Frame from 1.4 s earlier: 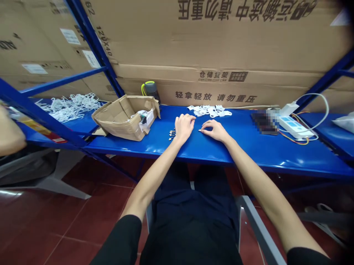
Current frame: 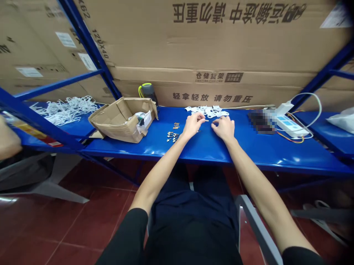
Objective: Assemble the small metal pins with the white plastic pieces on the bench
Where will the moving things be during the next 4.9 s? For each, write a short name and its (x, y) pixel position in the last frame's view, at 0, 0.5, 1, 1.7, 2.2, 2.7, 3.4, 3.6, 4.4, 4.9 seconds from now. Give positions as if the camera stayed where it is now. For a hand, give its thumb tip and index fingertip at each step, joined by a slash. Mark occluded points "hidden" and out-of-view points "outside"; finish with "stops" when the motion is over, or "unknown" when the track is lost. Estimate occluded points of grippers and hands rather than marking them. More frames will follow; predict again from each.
right hand: (211, 123)/(212, 124) (210, 123)/(211, 125) (207, 117)/(208, 120) (206, 117)/(206, 117) (209, 115)/(207, 118) (203, 127)/(202, 127) (208, 117)/(208, 114) (208, 117)/(208, 114) stops

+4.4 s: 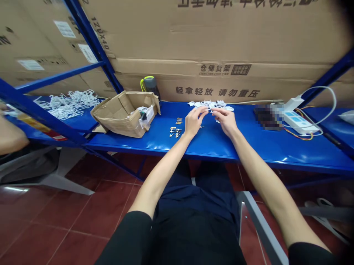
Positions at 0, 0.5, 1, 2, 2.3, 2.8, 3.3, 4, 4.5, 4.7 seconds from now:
left hand: (208, 112)/(209, 109) (208, 112)/(209, 109) (207, 111)/(208, 109) (209, 112)/(207, 109) (208, 112)/(206, 110) (208, 112)/(206, 110) (207, 115)/(207, 112) (208, 116)/(208, 113) stops
right hand: (213, 112)/(212, 109) (211, 112)/(211, 112) (210, 113)/(210, 112) (210, 113)/(211, 113) (211, 112)/(211, 113) (209, 113)/(210, 114) (208, 115)/(208, 116) (208, 118)/(208, 118) stops

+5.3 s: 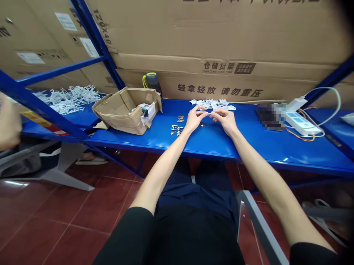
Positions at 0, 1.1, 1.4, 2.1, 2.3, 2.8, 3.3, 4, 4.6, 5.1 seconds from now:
small metal pin with white piece: (210, 114) (206, 119) (203, 123) stops
small metal pin with white piece: hidden hidden hidden hidden hidden (179, 121) (188, 122) (200, 119) stops
left hand: (208, 113)/(205, 111) (202, 114)/(206, 110) (198, 114)/(202, 109) (171, 115)/(173, 115) (175, 120)/(175, 120) (178, 122)/(179, 122) (185, 124)/(187, 124) (195, 119)/(198, 119) (198, 118)/(198, 119) (199, 118)/(200, 120)
right hand: (210, 113)/(211, 114) (207, 118)/(207, 120) (205, 122)/(202, 124) (205, 122)/(203, 123) (204, 126)/(203, 126) (204, 126)/(204, 126) (216, 116)/(216, 119) (217, 115)/(216, 118) (212, 118)/(209, 117) (206, 120)/(201, 121)

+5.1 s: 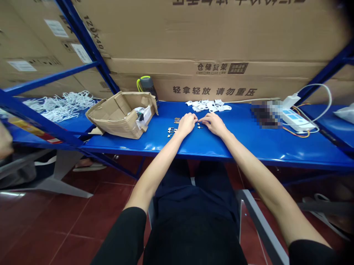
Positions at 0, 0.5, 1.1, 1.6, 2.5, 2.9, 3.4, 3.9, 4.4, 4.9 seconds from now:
right hand: (202, 121)/(197, 122) (203, 121)/(199, 122) (206, 122)/(200, 124) (205, 123)/(199, 125) (207, 124)/(199, 125) (208, 122)/(201, 123) (206, 123)/(201, 124) (206, 119)/(204, 118) (203, 119)/(203, 117) (203, 120)/(201, 120)

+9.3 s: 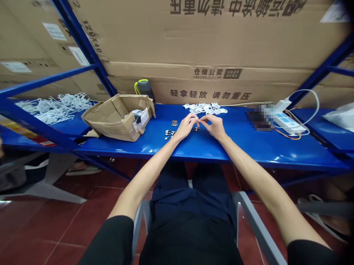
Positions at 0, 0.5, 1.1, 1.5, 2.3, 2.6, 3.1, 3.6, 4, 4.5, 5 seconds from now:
left hand: (198, 118)/(198, 120) (200, 117)/(199, 124) (196, 116)/(197, 122) (197, 117)/(198, 121) (197, 116)/(198, 121) (199, 117)/(199, 122) (199, 118)/(198, 125) (195, 117)/(197, 119) (188, 120)/(192, 120) (184, 125)/(186, 120) (182, 125)/(184, 121)
right hand: (199, 121)/(200, 123) (199, 120)/(201, 121) (199, 121)/(199, 119) (200, 120)/(200, 118) (200, 119)/(200, 118) (199, 121)/(199, 121) (199, 120)/(199, 121) (201, 119)/(200, 121) (200, 125)/(199, 127) (214, 122)/(213, 121) (214, 123)/(212, 122)

